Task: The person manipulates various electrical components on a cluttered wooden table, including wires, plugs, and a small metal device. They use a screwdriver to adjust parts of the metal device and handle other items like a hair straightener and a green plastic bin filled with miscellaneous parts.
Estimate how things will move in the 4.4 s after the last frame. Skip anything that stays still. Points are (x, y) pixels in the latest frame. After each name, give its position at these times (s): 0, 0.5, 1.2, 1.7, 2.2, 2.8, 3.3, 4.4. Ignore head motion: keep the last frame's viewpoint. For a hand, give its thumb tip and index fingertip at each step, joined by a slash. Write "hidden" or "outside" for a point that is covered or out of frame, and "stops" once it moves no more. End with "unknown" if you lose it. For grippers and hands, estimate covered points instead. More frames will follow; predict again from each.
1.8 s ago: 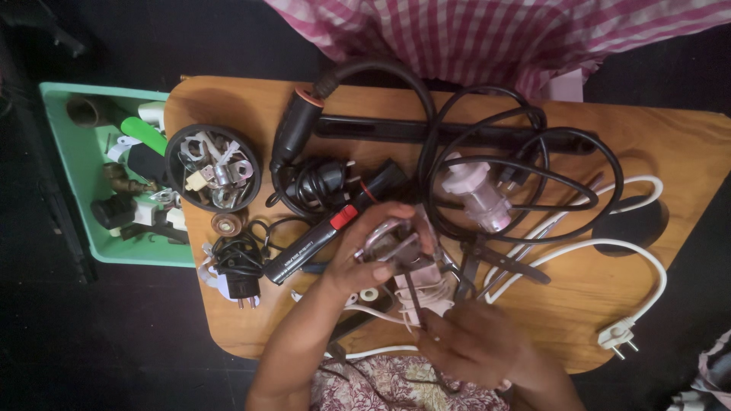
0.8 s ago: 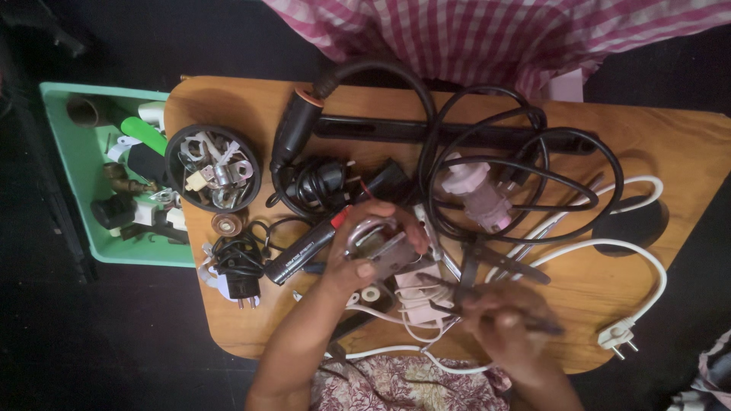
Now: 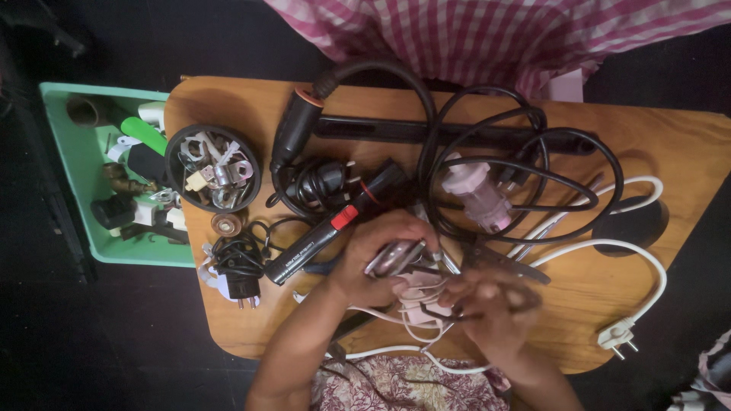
silver metal padlock: (394, 258) (391, 249) (390, 243) (386, 240) (389, 241) (385, 248) stops
thin dark metal tool: (480, 304) (430, 300) (508, 242) (455, 318) (449, 315) (420, 308) (447, 316) (483, 307)
left hand: (409, 286)/(422, 233) (396, 279)/(413, 220) (390, 271)/(406, 210) (375, 263)/(397, 200) (379, 263)/(399, 203) (392, 275)/(404, 220) (378, 278)/(412, 225) (390, 274)/(393, 216)
right hand: (459, 284)/(454, 273) (430, 334)/(421, 309) (559, 236)/(530, 237) (478, 354)/(450, 313) (451, 324)/(446, 304) (416, 327)/(414, 309) (427, 331)/(426, 310) (461, 308)/(463, 301)

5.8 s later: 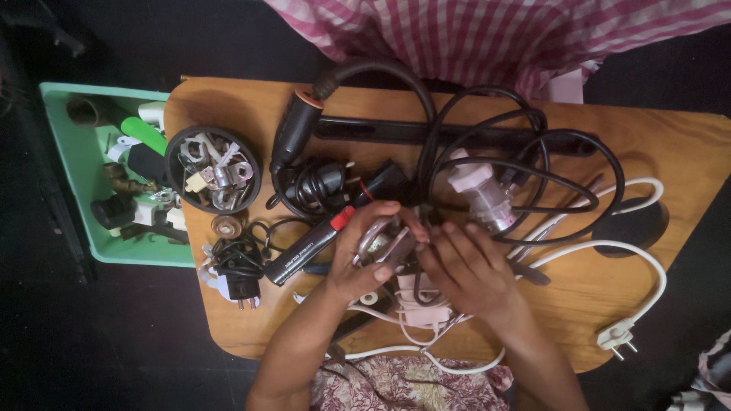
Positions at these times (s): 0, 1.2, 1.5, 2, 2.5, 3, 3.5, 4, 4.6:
thin dark metal tool: (432, 299) (439, 276) stops
long silver metal rod: (537, 234) (523, 242) (526, 264) (602, 364) (493, 337) (507, 351) (502, 348) (496, 353) (569, 354)
dark hinged metal bracket: (525, 272) (525, 272) (481, 270) (475, 268) stops
left hand: (390, 272)/(393, 207) (390, 268)/(398, 202) (388, 269)/(394, 204) (388, 269)/(395, 204) (386, 272)/(394, 206) (381, 272)/(402, 215) (402, 279)/(418, 224) (402, 278)/(419, 225) (394, 272)/(413, 216)
right hand: (427, 257)/(422, 240) (538, 237)/(539, 236) (552, 250)/(541, 242) (612, 328)/(620, 307) (501, 350)/(500, 301) (490, 361)/(483, 318) (489, 350)/(478, 314) (487, 361)/(478, 320) (639, 340)/(660, 305)

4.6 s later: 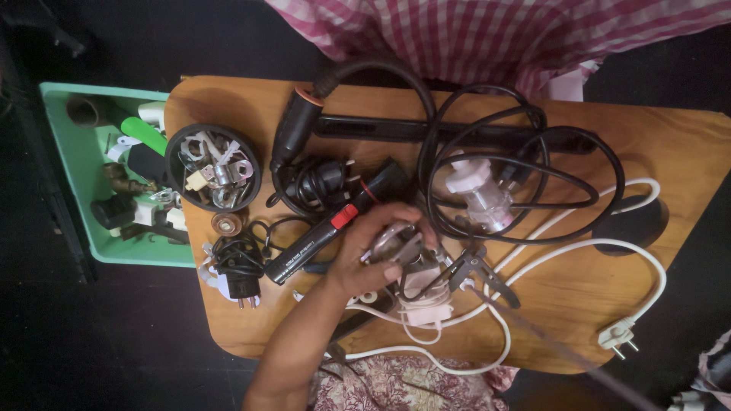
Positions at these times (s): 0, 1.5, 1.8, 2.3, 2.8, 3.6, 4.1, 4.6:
silver metal padlock: (393, 244) (398, 274) (402, 272) (389, 258) (388, 247) (398, 260) (401, 257) (412, 276)
long silver metal rod: (571, 355) (548, 248) (532, 258) (538, 307) (561, 343) (533, 340) (538, 338) (538, 345)
left hand: (395, 273)/(415, 216) (388, 302)/(434, 269) (393, 298)/(437, 264) (361, 270)/(409, 230) (358, 259)/(394, 206) (399, 289)/(426, 238) (398, 284)/(427, 233) (414, 300)/(438, 250)
right hand: (641, 342)/(663, 307) (486, 267)/(494, 240) (480, 254)/(484, 242) (481, 302)/(492, 274) (505, 332)/(475, 293) (478, 316)/(456, 282) (474, 329)/(459, 287) (466, 323)/(454, 284)

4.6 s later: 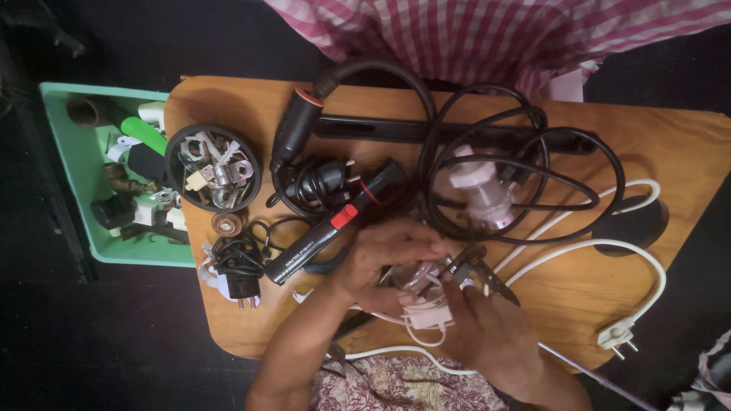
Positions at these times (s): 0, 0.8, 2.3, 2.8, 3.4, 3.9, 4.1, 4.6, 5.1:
silver metal padlock: (411, 275) (398, 241) (393, 248) (405, 272) (390, 264) (397, 253) (412, 260) (421, 268) (431, 273)
long silver metal rod: (537, 344) (548, 334) (519, 340) (548, 307) (548, 325) (554, 315) (559, 304) (560, 284) (549, 265)
left hand: (413, 299)/(436, 249) (386, 259)/(417, 206) (397, 295)/(407, 214) (428, 295)/(424, 263) (417, 276)/(407, 237) (427, 297)/(402, 217) (443, 284)/(411, 234) (448, 284)/(455, 265) (444, 300)/(439, 264)
right hand: (465, 322)/(453, 282) (484, 326)/(472, 281) (444, 287)/(455, 269) (454, 279)/(452, 272) (442, 281)/(433, 262) (437, 282)/(443, 258) (447, 260)/(450, 249) (455, 261)/(461, 270) (454, 260)/(458, 257)

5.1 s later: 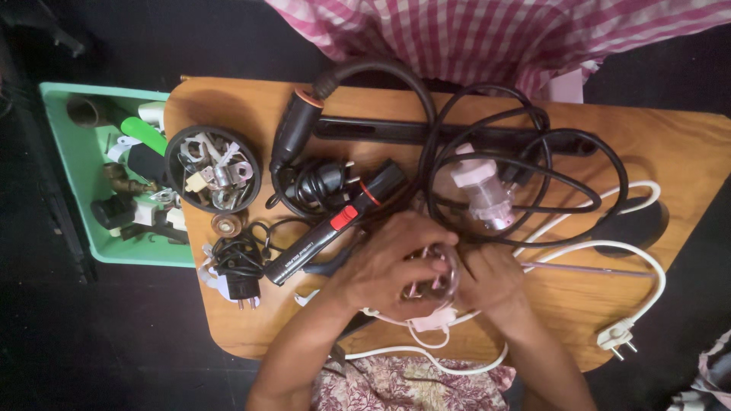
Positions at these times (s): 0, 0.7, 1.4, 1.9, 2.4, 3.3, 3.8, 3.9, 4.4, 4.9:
silver metal padlock: (431, 273) (424, 280) (420, 265) (398, 246) (415, 267) (411, 273) (402, 262) (404, 261) (413, 258) (404, 260)
long silver metal rod: (548, 266) (559, 286) (554, 273) (567, 294) (533, 298) (538, 275) (545, 284) (541, 275) (538, 260) (568, 301)
left hand: (443, 300)/(439, 265) (444, 302)/(446, 276) (441, 286)/(440, 253) (429, 276)/(420, 218) (433, 287)/(443, 246) (441, 294)/(432, 242) (419, 290)/(421, 232) (415, 291)/(421, 231) (427, 284)/(428, 253) (438, 292)/(425, 234)
right hand: (454, 261)/(457, 257) (455, 278)/(454, 257) (454, 265)/(450, 249) (452, 256)/(456, 246) (441, 281)/(438, 269) (451, 260)/(457, 246) (440, 260)/(455, 250) (440, 259)/(452, 244) (443, 254)/(454, 241) (449, 275)/(468, 255)

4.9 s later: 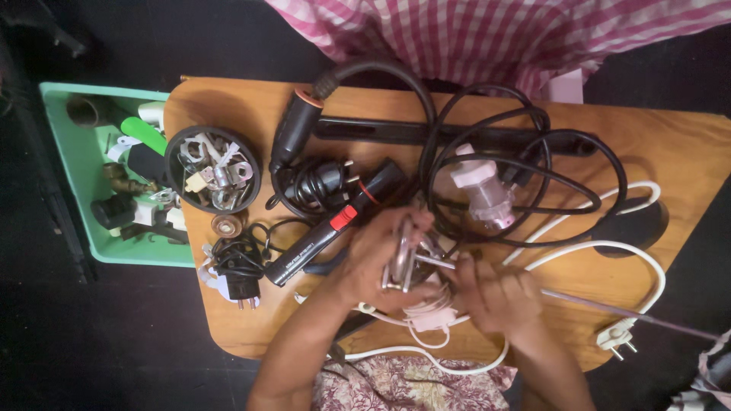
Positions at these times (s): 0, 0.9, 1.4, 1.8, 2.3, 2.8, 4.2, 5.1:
silver metal padlock: (401, 257) (402, 253) (397, 258) (405, 258) (390, 247) (412, 271) (390, 244) (390, 238)
long silver metal rod: (565, 297) (563, 302) (551, 306) (536, 297) (558, 319) (541, 294) (552, 303) (544, 261)
left hand: (435, 289)/(421, 230) (429, 279)/(424, 225) (427, 278)/(423, 236) (431, 283)/(422, 242) (418, 287)/(405, 205) (437, 296)/(431, 239) (419, 275)/(402, 215) (429, 280)/(410, 206)
right hand: (446, 272)/(465, 251) (447, 279)/(455, 260) (457, 278)/(454, 261) (447, 279)/(454, 261) (449, 273)/(456, 265) (440, 286)/(455, 276) (459, 275)/(450, 253) (454, 249)/(456, 235)

